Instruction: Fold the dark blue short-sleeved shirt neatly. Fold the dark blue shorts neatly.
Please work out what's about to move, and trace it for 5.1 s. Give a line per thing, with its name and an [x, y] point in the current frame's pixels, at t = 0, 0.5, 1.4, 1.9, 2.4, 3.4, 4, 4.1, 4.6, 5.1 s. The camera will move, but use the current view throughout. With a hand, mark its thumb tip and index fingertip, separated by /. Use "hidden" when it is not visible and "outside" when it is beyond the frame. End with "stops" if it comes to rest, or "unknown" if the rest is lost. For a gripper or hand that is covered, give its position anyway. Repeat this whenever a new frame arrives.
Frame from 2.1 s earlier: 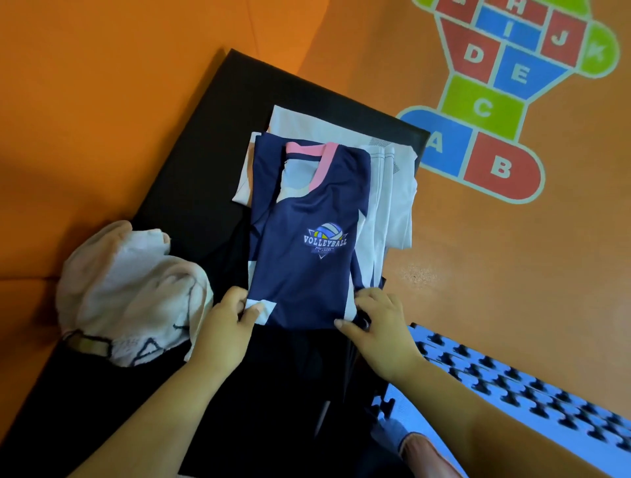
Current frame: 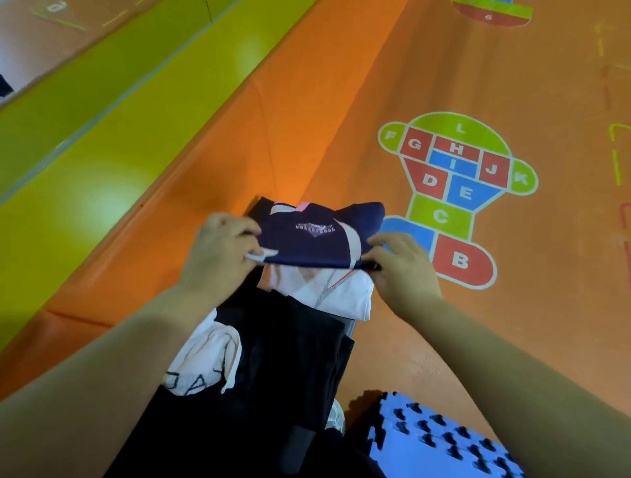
dark blue shirt with volleyball logo: [315, 235] [312, 314] [317, 292] [318, 289] [326, 241] [303, 281] stops
left hand: [252, 259]/[254, 259] [257, 359]/[261, 359] [284, 304]/[267, 308] [288, 289]/[275, 300] [286, 240]/[283, 232] [252, 380]/[245, 378] outside outside outside outside
right hand: [372, 273]/[368, 269] [343, 367]/[336, 362] [341, 313]/[365, 307] [341, 310]/[346, 308] [352, 264]/[356, 252] [326, 340]/[333, 332] outside/[213, 476] outside outside outside

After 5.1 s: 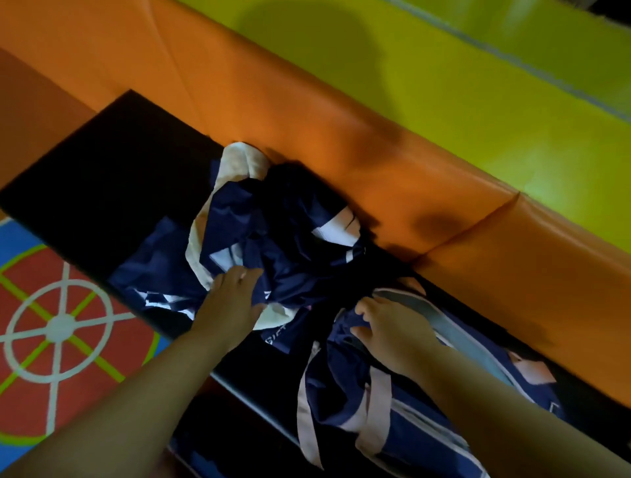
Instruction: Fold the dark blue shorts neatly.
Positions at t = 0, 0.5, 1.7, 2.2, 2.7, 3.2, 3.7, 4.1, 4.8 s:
dark blue shorts: [281, 235] [294, 248] [628, 201] hidden hidden hidden hidden hidden hidden
left hand: [264, 302]/[257, 266] [287, 258]/[268, 263] unknown
right hand: [350, 321]/[355, 303] [340, 296]/[344, 282] unknown

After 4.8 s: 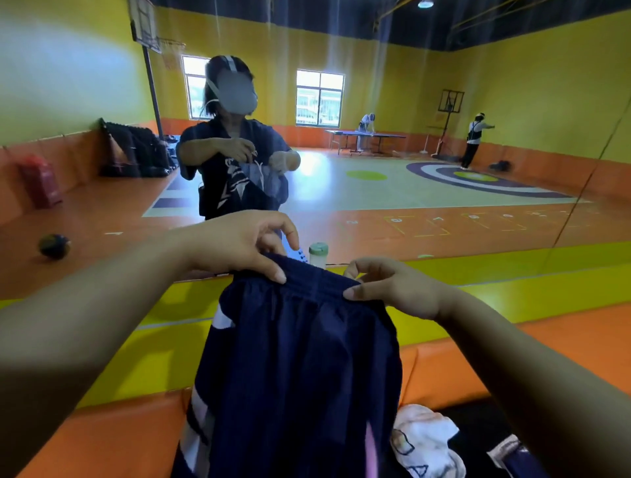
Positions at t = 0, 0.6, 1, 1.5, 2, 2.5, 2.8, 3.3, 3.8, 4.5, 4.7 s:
dark blue shorts: [301, 370] [348, 339] [359, 311] [367, 328] [371, 321] [360, 332] [372, 320] [390, 327] [390, 334] [443, 369] [472, 390]
left hand: [287, 284]/[297, 254] [271, 277]/[258, 277] [292, 233]/[271, 229] [289, 230]/[269, 225] [290, 223]/[277, 218] [284, 213]/[289, 200] [291, 219]/[295, 211] [348, 216]/[368, 209] [395, 229]/[400, 214] [430, 320]/[434, 288] [462, 331]/[452, 304]
right hand: [344, 294]/[354, 292] [416, 281]/[436, 270] [461, 257]/[470, 240] [467, 262]/[471, 250] [483, 254]/[510, 255] [503, 248]/[504, 244] [493, 259]/[495, 253] [444, 232]/[444, 222] [406, 253]/[412, 216] [496, 273]/[506, 275] [543, 299]/[552, 302]

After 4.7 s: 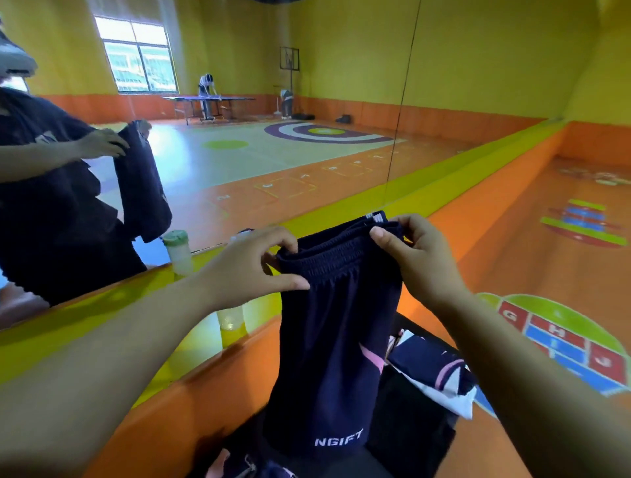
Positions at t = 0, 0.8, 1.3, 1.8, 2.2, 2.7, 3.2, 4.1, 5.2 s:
dark blue shorts: [333, 335] [430, 310] [454, 343] [452, 321] [426, 377] [421, 366] [410, 379] [409, 393] [370, 406]
left hand: [314, 282]/[299, 260] [395, 298]/[378, 289] [416, 332]/[426, 316] [403, 370]/[419, 348] [394, 445]/[401, 432] [400, 381]/[394, 364] [380, 411]/[360, 398] [366, 406]/[359, 400] outside
right hand: [371, 229]/[378, 229] [445, 309]/[452, 292] [466, 346]/[468, 337] [472, 370]/[458, 358] [439, 462]/[436, 450] [431, 389]/[435, 379] [433, 424]/[451, 427] [424, 462]/[433, 467] outside

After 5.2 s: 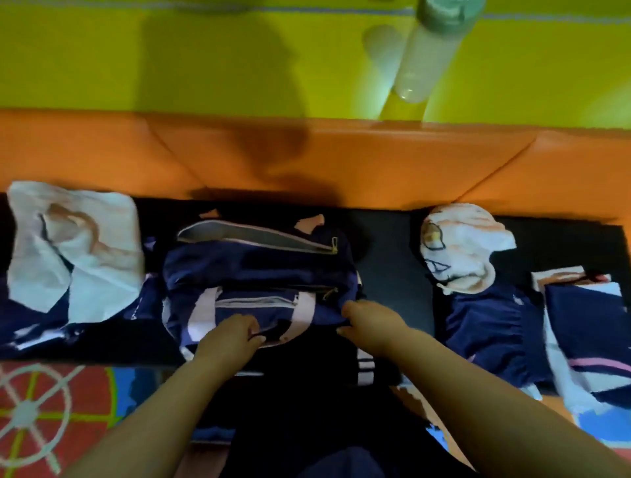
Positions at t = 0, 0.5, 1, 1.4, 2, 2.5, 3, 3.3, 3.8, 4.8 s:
dark blue number 7 jersey: [39, 325] [39, 325] [39, 325] [42, 317] [75, 316] [38, 314] outside outside outside hidden
beige towel: [75, 251] [75, 251] [75, 251] [75, 251] [116, 235] [27, 234] outside outside outside hidden
left hand: [263, 334]/[254, 335] [115, 355]/[114, 353] [61, 333]/[22, 321] [67, 330]/[39, 312] [32, 340]/[35, 326] outside outside outside unknown
right hand: [339, 325]/[347, 314] [180, 302]/[191, 290] [105, 283]/[101, 265] [81, 280]/outside [135, 234]/[140, 232] [44, 275]/[39, 250] outside outside unknown

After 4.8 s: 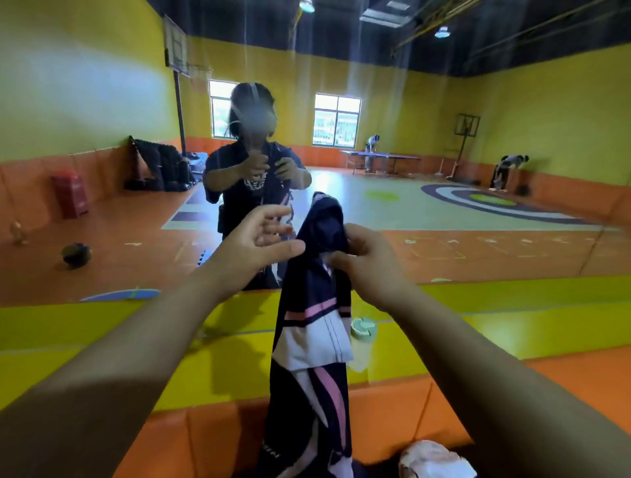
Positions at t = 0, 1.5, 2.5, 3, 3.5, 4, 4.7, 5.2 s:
dark blue number 7 jersey: [314, 340] [353, 324] [338, 354] [395, 384] [392, 388] [404, 384] [437, 433] [522, 428]
left hand: [309, 250]/[298, 213] [296, 313]/[312, 311] [368, 251]/[372, 244] [375, 309]/[367, 281] [422, 288]/[423, 287] [424, 237]/[433, 239] [412, 289]/[398, 289] [432, 250]/[423, 250]
right hand: [324, 258]/[319, 250] [437, 250]/[420, 232] [382, 357]/[385, 336] [400, 285]/[423, 277] [437, 346]/[444, 317] [425, 409]/[419, 387] [555, 386]/[593, 377] outside

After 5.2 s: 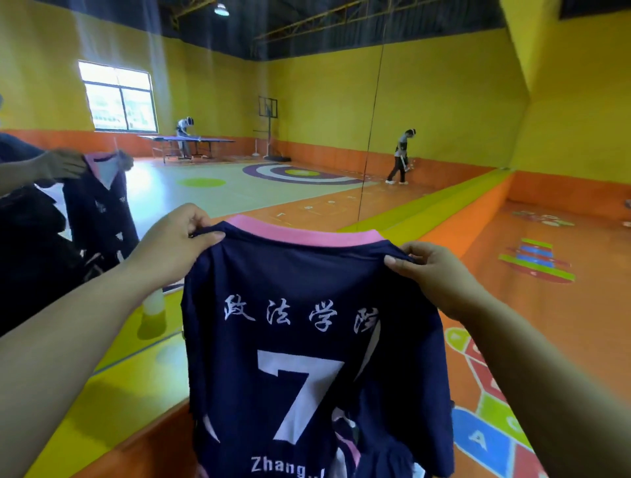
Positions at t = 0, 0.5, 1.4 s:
dark blue number 7 jersey: [311, 355] [342, 334] [388, 265]
left hand: [222, 230]/[211, 231] [277, 218]/[259, 238] [291, 157]/[292, 161]
right hand: [383, 259]/[387, 265] [416, 241]/[420, 256] [475, 174]/[468, 183]

